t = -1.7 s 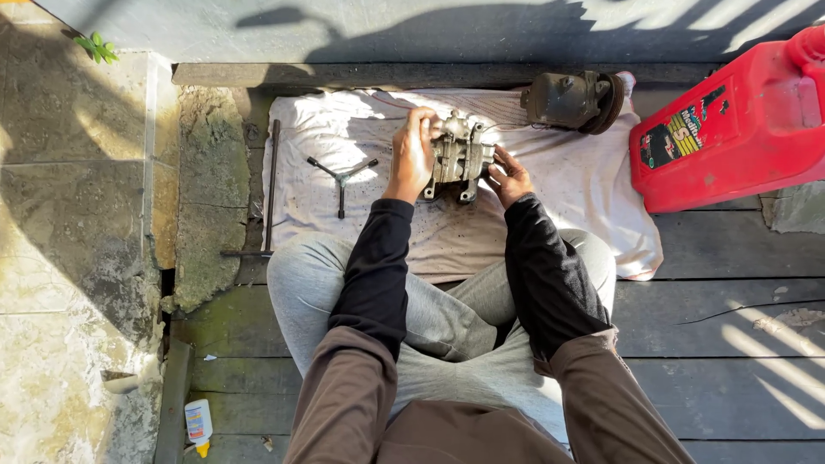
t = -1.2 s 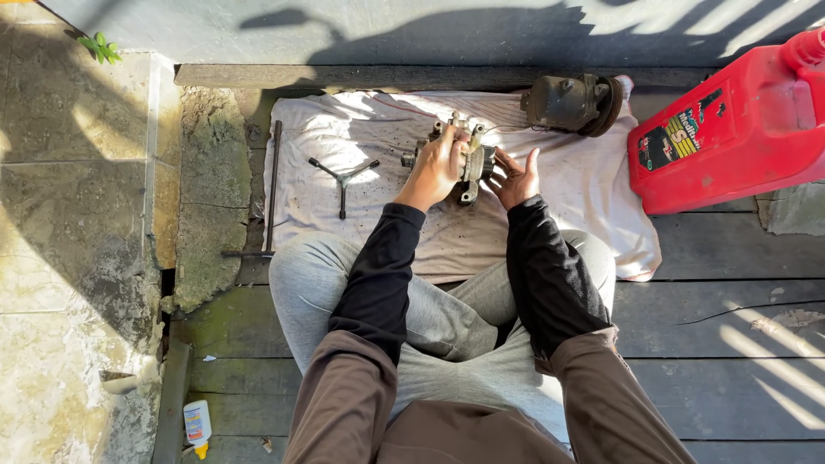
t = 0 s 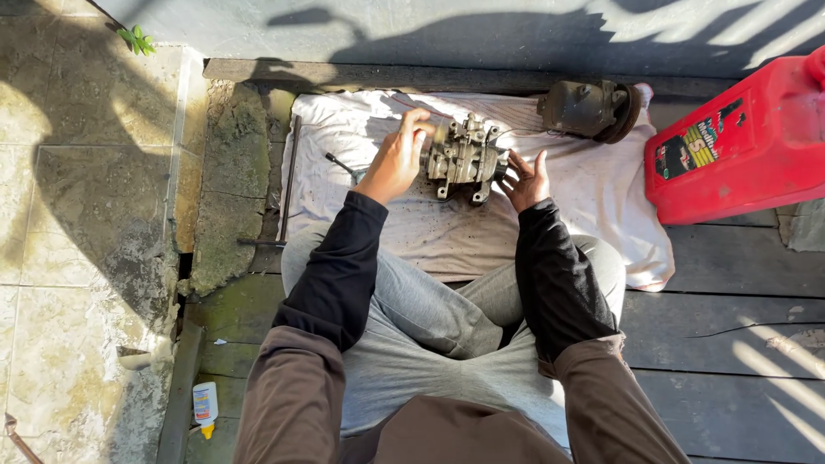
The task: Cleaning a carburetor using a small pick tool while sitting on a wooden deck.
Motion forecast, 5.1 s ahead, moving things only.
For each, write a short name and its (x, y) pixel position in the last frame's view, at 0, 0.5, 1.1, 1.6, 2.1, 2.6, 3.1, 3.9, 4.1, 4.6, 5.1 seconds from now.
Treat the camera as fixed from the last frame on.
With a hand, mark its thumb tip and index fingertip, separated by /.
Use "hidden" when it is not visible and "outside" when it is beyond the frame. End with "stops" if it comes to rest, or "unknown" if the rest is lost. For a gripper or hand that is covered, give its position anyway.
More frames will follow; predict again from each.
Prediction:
small red-handled brush: (429, 130) (422, 155) (431, 142) (426, 132) (419, 149) (430, 136) (463, 155) (455, 147) (466, 146) (462, 148) (447, 137)
left hand: (420, 132)/(427, 117) (416, 138)/(423, 137) (418, 131)/(428, 133) (413, 131)/(419, 117) (422, 129)/(421, 130) (420, 124)/(417, 122) (456, 148)/(454, 135) (454, 146)/(455, 127) (456, 144)/(458, 134) (455, 139)/(458, 135) (441, 131)/(442, 126)
right hand: (549, 150)/(509, 148) (548, 150)/(509, 148) (547, 150)/(508, 149) (547, 149)/(508, 148) (545, 150)/(507, 149) (542, 150)/(507, 149) (476, 176)/(488, 149) (475, 181)/(490, 147) (474, 182)/(491, 145) (487, 168)/(495, 146) (475, 181)/(498, 148)

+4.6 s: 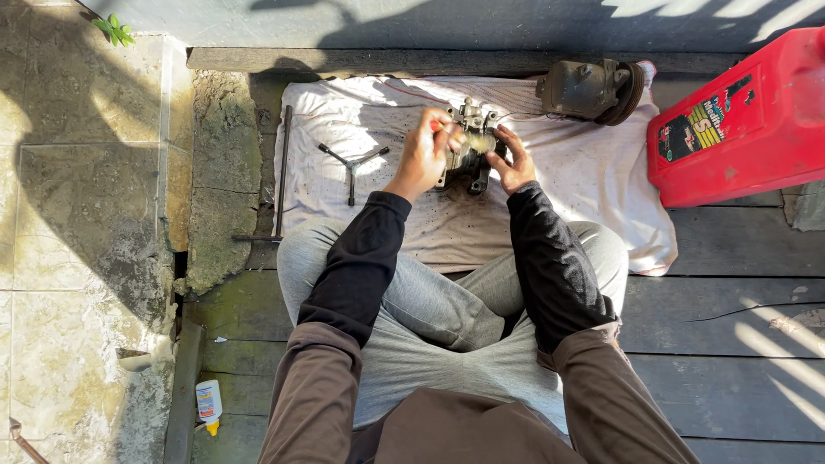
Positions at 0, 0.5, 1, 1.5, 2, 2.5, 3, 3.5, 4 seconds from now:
small red-handled brush: (458, 134) (441, 123) (463, 134) (462, 144) (453, 144) (453, 141) (449, 139) (440, 143) (428, 134)
left hand: (450, 124)/(453, 120) (435, 117)/(436, 111) (466, 136)/(466, 129) (467, 136)/(464, 133) (453, 133)/(453, 130) (447, 132)/(450, 130) (449, 132)/(450, 131) (439, 132)/(443, 130) (426, 118)/(430, 115)
right hand: (484, 153)/(493, 130) (473, 167)/(495, 132) (480, 175)/(502, 126) (483, 182)/(502, 127) stops

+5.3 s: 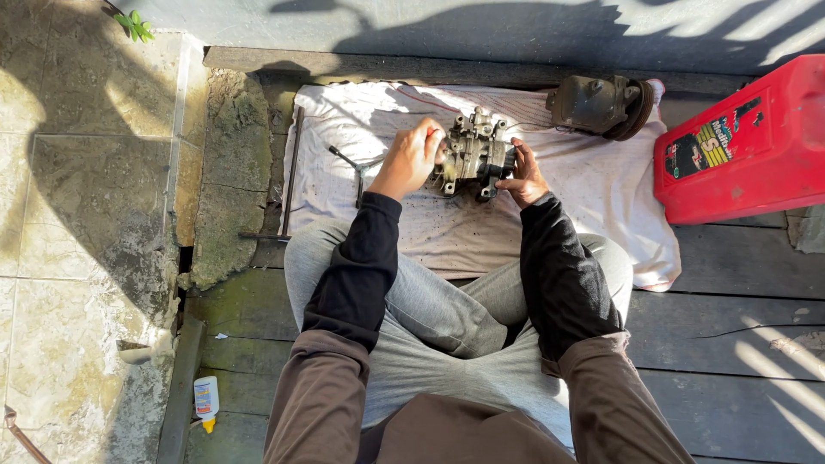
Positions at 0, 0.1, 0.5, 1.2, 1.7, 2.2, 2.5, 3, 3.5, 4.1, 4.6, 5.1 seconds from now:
left hand: (441, 133)/(444, 140) (449, 132)/(454, 136) (455, 132)/(461, 135) (451, 135)/(457, 139) (448, 134)/(452, 142) (451, 129)/(457, 135) (446, 131)/(451, 136) (451, 129)/(455, 137) (450, 140)/(452, 147) (443, 137)/(445, 142) (445, 142)/(448, 148) (446, 137)/(452, 142)

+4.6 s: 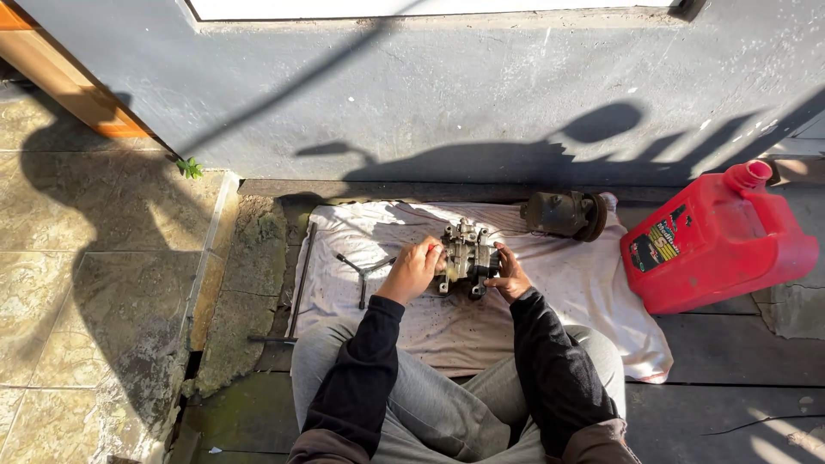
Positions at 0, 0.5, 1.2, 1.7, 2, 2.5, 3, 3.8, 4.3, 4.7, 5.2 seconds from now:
small red-handled brush: (441, 254) (443, 251) (457, 267) (456, 254) (457, 258) (458, 254) (462, 253) (450, 232) (459, 231) (452, 233) (453, 240)
left hand: (441, 248)/(444, 253) (442, 244)/(447, 249) (453, 255)/(455, 258) (457, 250)/(464, 250) (457, 254)/(465, 254) (456, 251)/(465, 250) (456, 251)/(463, 252) (443, 233)/(450, 230) (446, 241)/(455, 235) (442, 239)/(448, 236) (451, 238)/(454, 235)

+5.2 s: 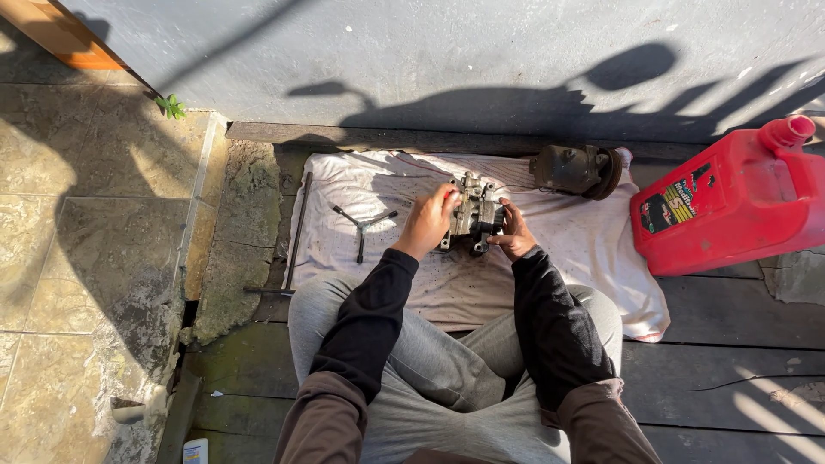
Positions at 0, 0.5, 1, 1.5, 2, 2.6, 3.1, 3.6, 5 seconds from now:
small red-handled brush: (456, 196) (474, 199) (476, 203) (474, 198) (449, 170) (442, 183) (438, 208) (440, 207) (423, 216)
left hand: (455, 194)/(458, 191) (469, 210)/(477, 203) (472, 216)/(479, 209) (469, 216)/(475, 210) (440, 195)/(449, 183) (432, 196)/(440, 187) (436, 194)/(444, 195) (433, 201)/(440, 201) (414, 201)/(418, 205)
right hand: (483, 245)/(499, 198) (484, 244)/(500, 199) (483, 245)/(498, 199) (484, 245)/(499, 199) (484, 246)/(500, 200) (484, 246)/(499, 200) (484, 245)/(500, 200) (486, 220)/(503, 197) (490, 216)/(506, 200)

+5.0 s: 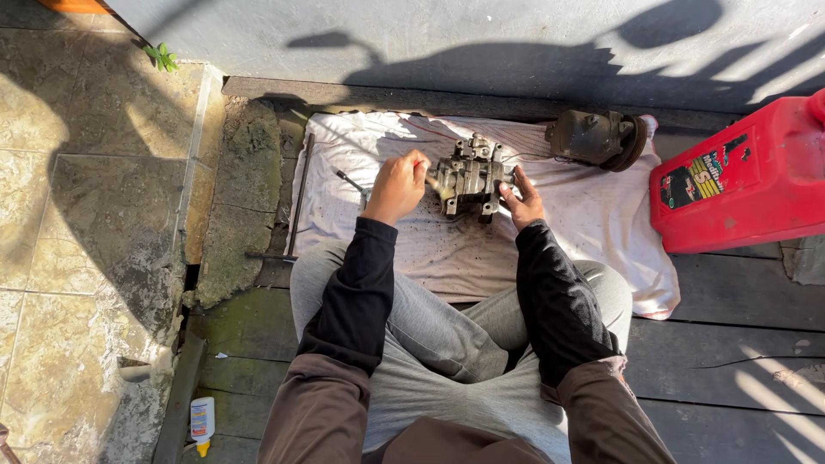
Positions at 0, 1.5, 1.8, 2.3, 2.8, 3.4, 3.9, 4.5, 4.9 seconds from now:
small red-handled brush: (432, 180) (455, 189) (446, 170) (439, 170) (439, 164) (421, 177) (419, 170) (417, 157) (419, 150)
left hand: (424, 164)/(427, 169) (443, 172)/(447, 175) (433, 159)/(442, 163) (437, 164)/(441, 166) (430, 154)/(437, 156) (408, 162)/(415, 165) (404, 155)/(413, 160) (405, 150)/(414, 153) (404, 147)/(412, 148)
right hand: (500, 183)/(518, 166) (542, 172)/(518, 164) (540, 172)/(517, 165) (534, 170)/(514, 163) (531, 171)/(514, 165) stops

